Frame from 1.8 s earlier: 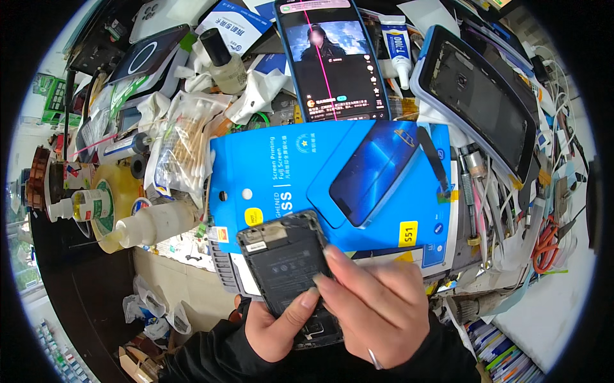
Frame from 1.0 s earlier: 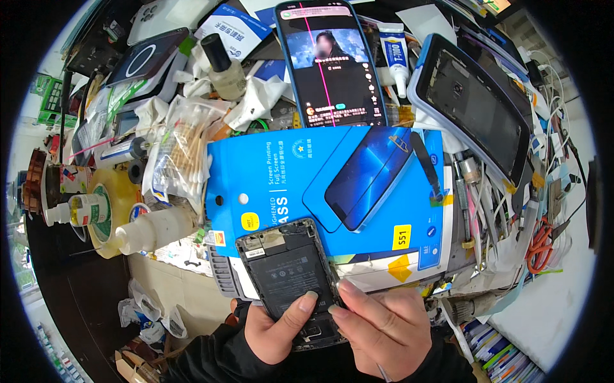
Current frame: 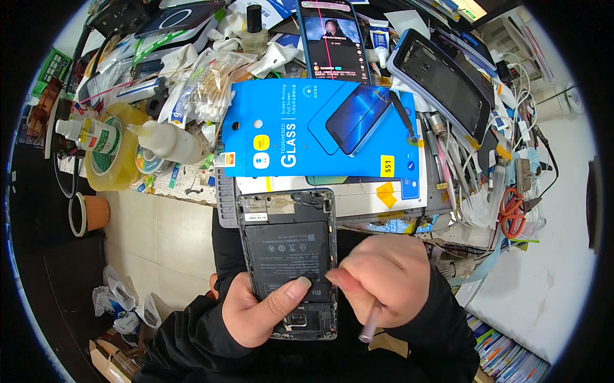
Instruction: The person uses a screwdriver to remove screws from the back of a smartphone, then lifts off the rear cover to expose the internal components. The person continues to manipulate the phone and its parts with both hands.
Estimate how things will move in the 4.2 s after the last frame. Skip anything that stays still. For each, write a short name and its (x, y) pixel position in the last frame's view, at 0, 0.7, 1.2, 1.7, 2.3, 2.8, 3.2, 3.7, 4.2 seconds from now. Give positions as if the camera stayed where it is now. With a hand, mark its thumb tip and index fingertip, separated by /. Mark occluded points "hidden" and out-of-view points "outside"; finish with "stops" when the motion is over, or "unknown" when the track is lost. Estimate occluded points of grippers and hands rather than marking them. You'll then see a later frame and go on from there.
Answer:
black smartphone with exposed battery: (289, 263) (255, 250) (264, 251) (251, 246) (251, 252) (257, 250) (261, 250) (252, 255) (253, 248)
pink metal screwdriver-like blade tool: (371, 321) (379, 317) (353, 327) (380, 338) (368, 314) (382, 310) (400, 317) (346, 343) (340, 331)
left hand: (298, 284)/(313, 268) (258, 262)/(278, 243) (269, 263)/(289, 247) (254, 270)/(274, 241) (245, 274)/(274, 239) (239, 266)/(277, 237) (237, 267)/(284, 245) (266, 293)/(281, 243) (270, 276)/(278, 236)
right hand: (326, 278)/(355, 277) (324, 291)/(322, 258) (329, 279)/(339, 277) (327, 287)/(330, 269) (332, 266)/(335, 262) (335, 277)/(341, 270) (351, 282)/(359, 277) (336, 282)/(334, 263) (341, 288)/(346, 264)

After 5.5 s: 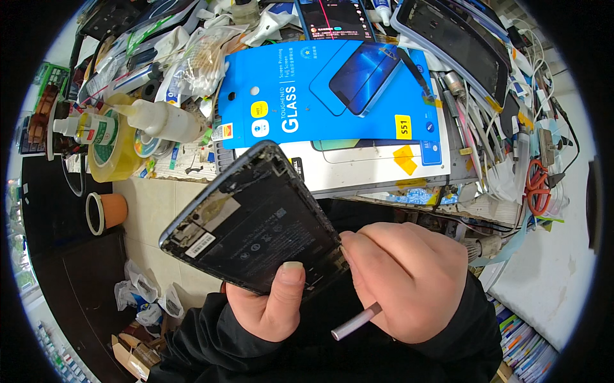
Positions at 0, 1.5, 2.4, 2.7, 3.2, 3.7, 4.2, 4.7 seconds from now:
black smartphone with exposed battery: (260, 228) (283, 222) (290, 230) (290, 234) (328, 250) (273, 222) (269, 203) (270, 205)
pink metal screwdriver-like blade tool: (365, 317) (356, 308) (386, 304) (443, 285) (438, 230) (390, 236) (395, 256) (362, 255)
left hand: (283, 272)/(290, 220) (303, 252)/(321, 230) (293, 250)/(320, 225) (288, 247)/(316, 229) (307, 289)/(343, 260) (316, 251)/(316, 183) (286, 202)/(298, 173) (284, 206)/(295, 177)
right hand: (360, 269)/(359, 237) (370, 265)/(366, 242) (352, 266)/(359, 255) (398, 247)/(385, 220) (372, 244)/(361, 208) (330, 239)/(312, 228) (383, 268)/(386, 235) (348, 262)/(347, 245)

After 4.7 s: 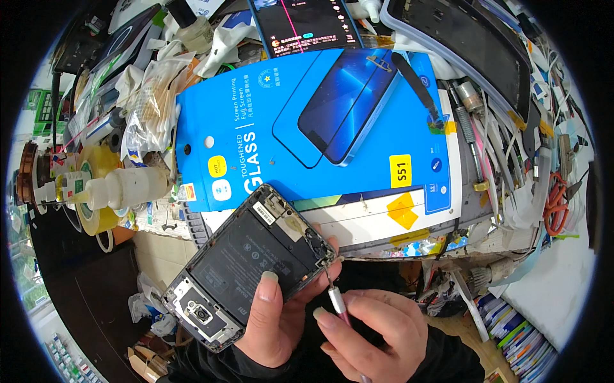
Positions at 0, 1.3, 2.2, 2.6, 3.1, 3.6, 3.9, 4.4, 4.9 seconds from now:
black smartphone with exposed battery: (248, 265) (228, 265) (231, 276) (232, 276) (232, 280) (228, 278) (224, 275) (225, 272) (215, 258)
pink metal screwdriver-like blade tool: (345, 321) (365, 340) (323, 315) (324, 316) (325, 322) (327, 324) (332, 327) (332, 321) (349, 313)
left hand: (257, 274)/(278, 224) (241, 270)/(257, 216) (254, 284)/(260, 220) (248, 281)/(253, 221) (253, 284)/(270, 225) (244, 276)/(267, 229) (239, 275)/(258, 227) (248, 270)/(269, 228) (245, 261)/(258, 217)
right hand: (333, 320)/(324, 320) (335, 335)/(340, 302) (315, 308)/(310, 288) (316, 306)/(314, 296) (316, 300)/(311, 277) (320, 288)/(312, 266) (316, 300)/(314, 271) (319, 289)/(313, 259) (325, 282)/(306, 255)

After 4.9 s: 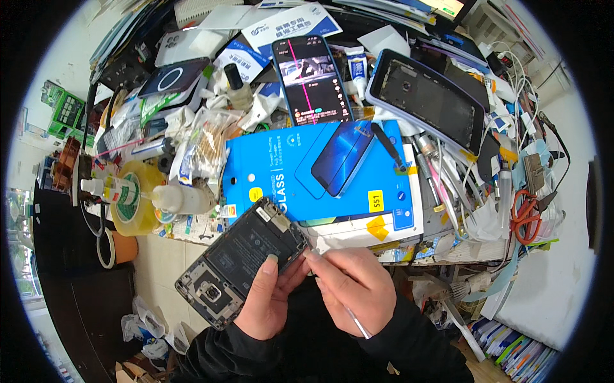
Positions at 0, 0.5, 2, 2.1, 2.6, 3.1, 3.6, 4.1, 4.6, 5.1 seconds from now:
black smartphone with exposed battery: (242, 261) (240, 258) (262, 307) (262, 307) (249, 272) (259, 259) (265, 252) stops
pink metal screwdriver-like blade tool: (342, 301) (352, 304) (347, 315) (362, 306) (426, 294) (422, 311) (368, 309) (347, 302) (343, 301) (380, 323)
left hand: (266, 263)/(276, 234) (261, 256)/(270, 228) (309, 297)/(304, 268) (309, 296)/(311, 269) (286, 283)/(293, 247) (285, 265)/(301, 238) (291, 251)/(300, 235) (292, 253)/(298, 235) (292, 252)/(294, 230) (282, 248)/(296, 229)
right hand: (324, 282)/(313, 253) (331, 288)/(322, 261) (324, 298)/(345, 296) (326, 303)/(346, 299) (367, 301)/(357, 302) (368, 308)/(354, 292) (363, 320)/(355, 305) (343, 299)/(337, 292) (328, 296)/(329, 276) (362, 333)/(359, 317)

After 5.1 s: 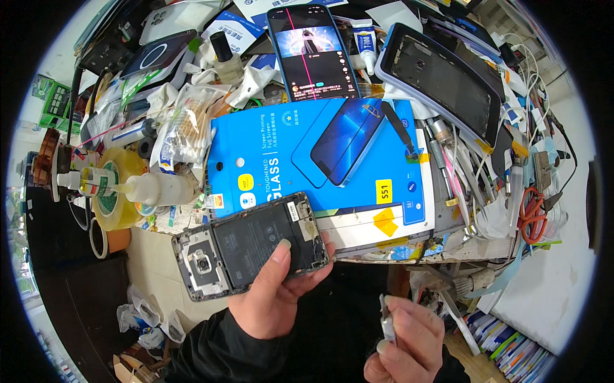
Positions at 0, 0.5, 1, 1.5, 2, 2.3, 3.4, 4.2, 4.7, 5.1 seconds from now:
black smartphone with exposed battery: (251, 247) (250, 246) (248, 246) (245, 245) (247, 245) (250, 260) (262, 280) (262, 297) (259, 260) (265, 253)
pink metal screwdriver-like blade tool: (390, 337) (348, 311) (349, 307) (343, 300) (362, 309) (383, 307) (420, 335) (388, 316) (459, 310) (375, 316)
left hand: (276, 244)/(292, 221) (282, 243)/(291, 219) (283, 245)/(286, 220) (280, 243)/(285, 221) (275, 242)/(289, 219) (281, 267)/(300, 235) (298, 295)/(314, 253) (324, 298)/(320, 269) (287, 266)/(304, 236) (293, 255)/(306, 232)
right hand: (367, 346)/(367, 332) (334, 296)/(332, 284) (330, 288)/(330, 273) (324, 281)/(325, 262) (338, 295)/(340, 273) (350, 287)/(360, 264) (368, 304)/(371, 278) (381, 289)/(397, 285) (409, 289)/(415, 261) (356, 320)/(354, 294)

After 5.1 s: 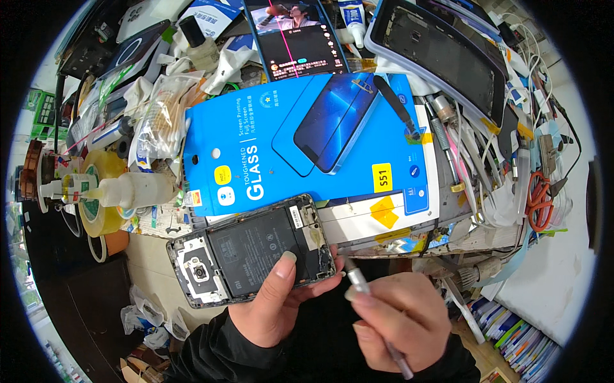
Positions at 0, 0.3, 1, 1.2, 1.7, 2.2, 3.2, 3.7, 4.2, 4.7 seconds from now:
pink metal screwdriver-like blade tool: (376, 319) (352, 309) (342, 305) (347, 307) (346, 302) (344, 302) (348, 306) (348, 303) stops
left hand: (281, 255)/(298, 226) (284, 255)/(296, 228) (289, 261)/(278, 221) (288, 259)/(278, 222) (290, 256)/(276, 219) (293, 256)/(281, 221) (293, 259)/(296, 226) (291, 260)/(294, 231) (289, 259)/(297, 232) (290, 257)/(283, 223)
right hand: (355, 323)/(351, 296) (338, 300)/(324, 288) (335, 285)/(318, 271) (335, 288)/(316, 273) (338, 284)/(320, 266) (333, 292)/(320, 267) (343, 291)/(332, 283) (340, 290)/(332, 282) (341, 291)/(333, 282) (336, 280)/(328, 264)

